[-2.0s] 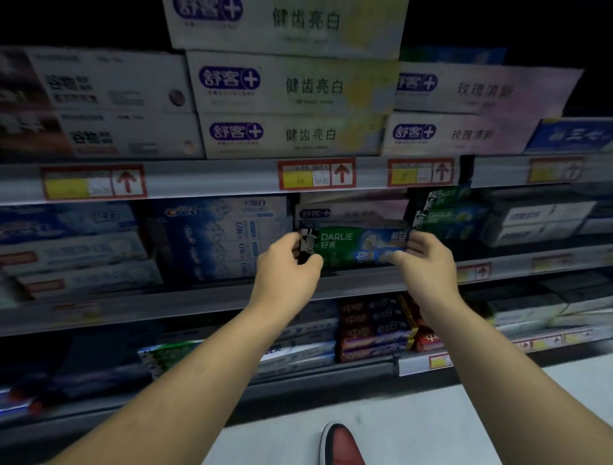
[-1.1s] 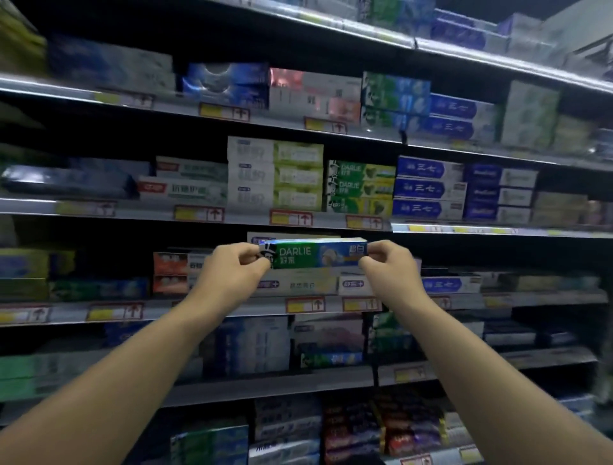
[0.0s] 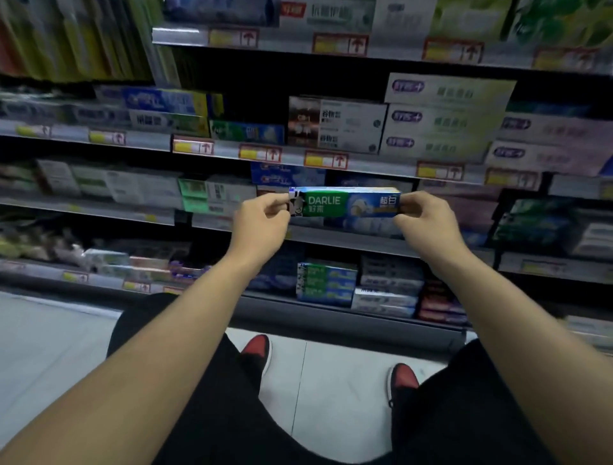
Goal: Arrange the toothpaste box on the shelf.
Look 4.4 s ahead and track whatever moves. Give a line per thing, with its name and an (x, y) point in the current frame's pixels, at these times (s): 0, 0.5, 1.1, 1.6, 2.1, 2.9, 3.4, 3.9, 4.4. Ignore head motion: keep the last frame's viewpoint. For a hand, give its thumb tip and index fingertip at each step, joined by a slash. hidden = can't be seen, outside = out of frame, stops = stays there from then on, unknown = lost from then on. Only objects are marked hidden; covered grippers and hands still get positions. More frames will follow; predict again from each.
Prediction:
green and blue Darlie toothpaste box: (345, 202) (350, 239) (339, 239) (342, 241) (379, 244) (361, 239) (293, 209) (241, 119) (245, 110)
left hand: (284, 211)/(287, 194) (294, 245)/(299, 230) (284, 248)/(289, 230) (287, 247)/(293, 230) (326, 247)/(335, 230) (309, 246)/(316, 229) (245, 215)/(248, 201) (194, 126)/(191, 111) (212, 120)/(200, 102)
right hand: (397, 214)/(392, 201) (399, 254)/(393, 240) (397, 258)/(380, 242) (400, 263)/(383, 244) (437, 268)/(423, 250) (414, 253)/(406, 239) (338, 216)/(332, 205) (280, 130)/(275, 107) (275, 126)/(281, 103)

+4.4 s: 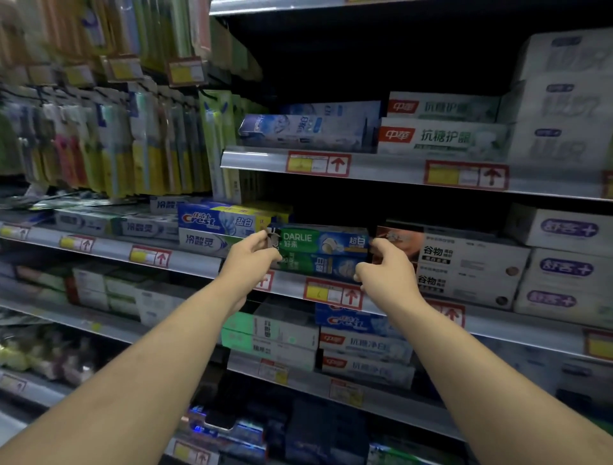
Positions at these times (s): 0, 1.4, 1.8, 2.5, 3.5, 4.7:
left hand: (278, 254)/(263, 228) (454, 346)/(437, 294) (586, 431)/(550, 380) outside/(573, 420) outside/(571, 394) (576, 424)/(561, 385)
right hand: (361, 267)/(368, 235) (473, 335)/(472, 291) (602, 427)/(600, 382) outside outside outside

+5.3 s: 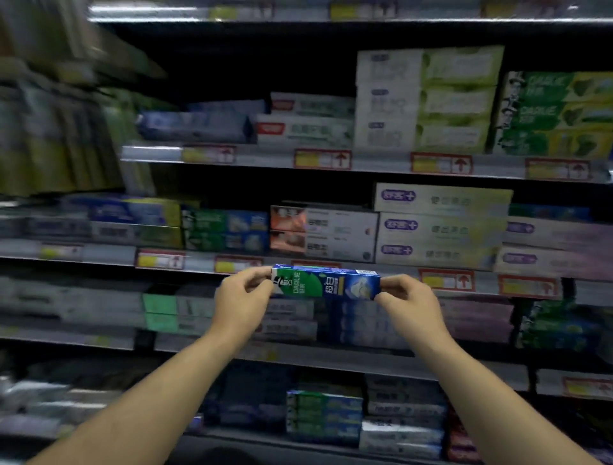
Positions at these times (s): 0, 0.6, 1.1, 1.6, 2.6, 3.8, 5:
green and blue Darlie toothpaste box: (326, 284) (202, 196) (211, 198) (219, 199) (239, 204) hidden hidden
pink Saky toothpaste box: (560, 233) (560, 233) (560, 233) (560, 233) (560, 233) (574, 235) (593, 289)
left hand: (267, 281)/(275, 269) (172, 203)/(173, 189) (184, 207)/(170, 190) (193, 213)/(181, 195) (388, 303)/(375, 269) (555, 244)/(539, 223) (506, 316)/(512, 269)
right hand: (380, 297)/(374, 286) (255, 212)/(254, 190) (255, 218)/(267, 194) (257, 219)/(267, 200) (423, 300)/(427, 265) outside outside

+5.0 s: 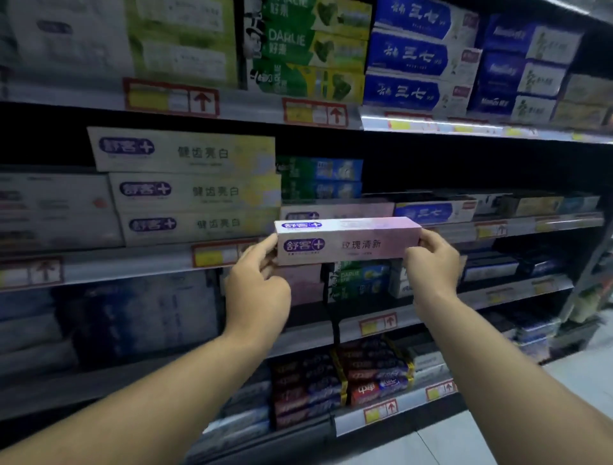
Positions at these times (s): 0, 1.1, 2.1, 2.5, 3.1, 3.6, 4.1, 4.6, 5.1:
pink Saky toothpaste box: (347, 241) (280, 311) (288, 312) stops
left hand: (271, 286)/(278, 231) (236, 332)/(242, 333) (308, 238)/(289, 211) (300, 233)/(297, 213) (298, 231)/(290, 214) (297, 236)/(290, 216) (296, 234)/(297, 216) (297, 227)/(292, 202) (291, 233)/(284, 205)
right hand: (413, 257)/(406, 226) (327, 318)/(324, 308) (354, 231)/(372, 212) (372, 216)/(393, 207) (385, 228)/(390, 202) (376, 224)/(384, 207) (384, 216)/(402, 192) (394, 215)/(408, 193) (396, 224)/(408, 197)

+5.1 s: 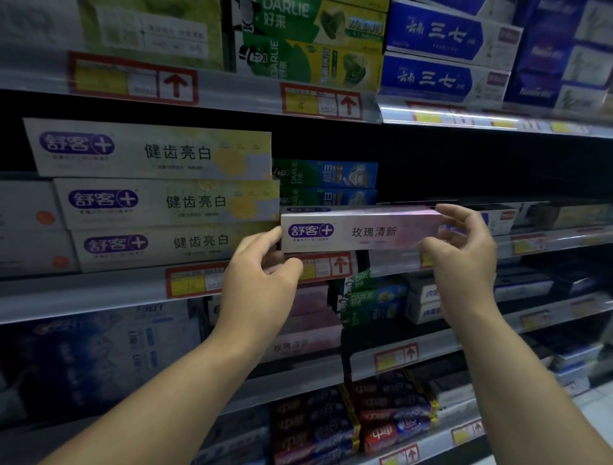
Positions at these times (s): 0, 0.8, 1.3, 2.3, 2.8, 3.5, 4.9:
green and blue Darlie toothpaste box: hidden hidden hidden outside outside outside (347, 235)
pink Saky toothpaste box: (362, 229) (308, 334) (288, 318) stops
left hand: (292, 254)/(282, 219) (234, 363)/(235, 329) (234, 355)/(228, 338) outside outside outside (259, 246)/(278, 221)
right hand: (423, 241)/(438, 207) (374, 338)/(374, 315) (337, 324)/(353, 301) (114, 313)/(136, 238) outside outside (434, 245)/(421, 225)

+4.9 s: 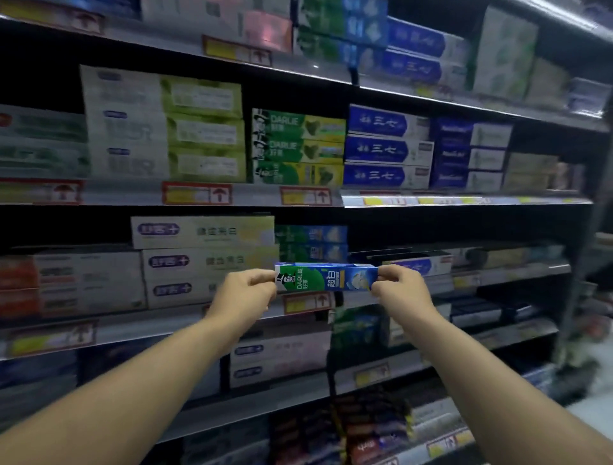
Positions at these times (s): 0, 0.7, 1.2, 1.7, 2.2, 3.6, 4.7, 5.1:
green and blue Darlie toothpaste box: outside outside outside outside outside outside (284, 264) (330, 269)
left hand: (268, 289)/(279, 273) (297, 287)/(278, 269) (297, 293)/(289, 269) (189, 291)/(180, 254) outside outside (223, 274)/(232, 263) (286, 281)/(282, 263)
right hand: (374, 286)/(368, 273) (358, 281)/(363, 263) (340, 283)/(350, 264) (235, 279)/(237, 237) (2, 305)/(22, 261) outside (333, 270)/(332, 261) (372, 272)/(374, 260)

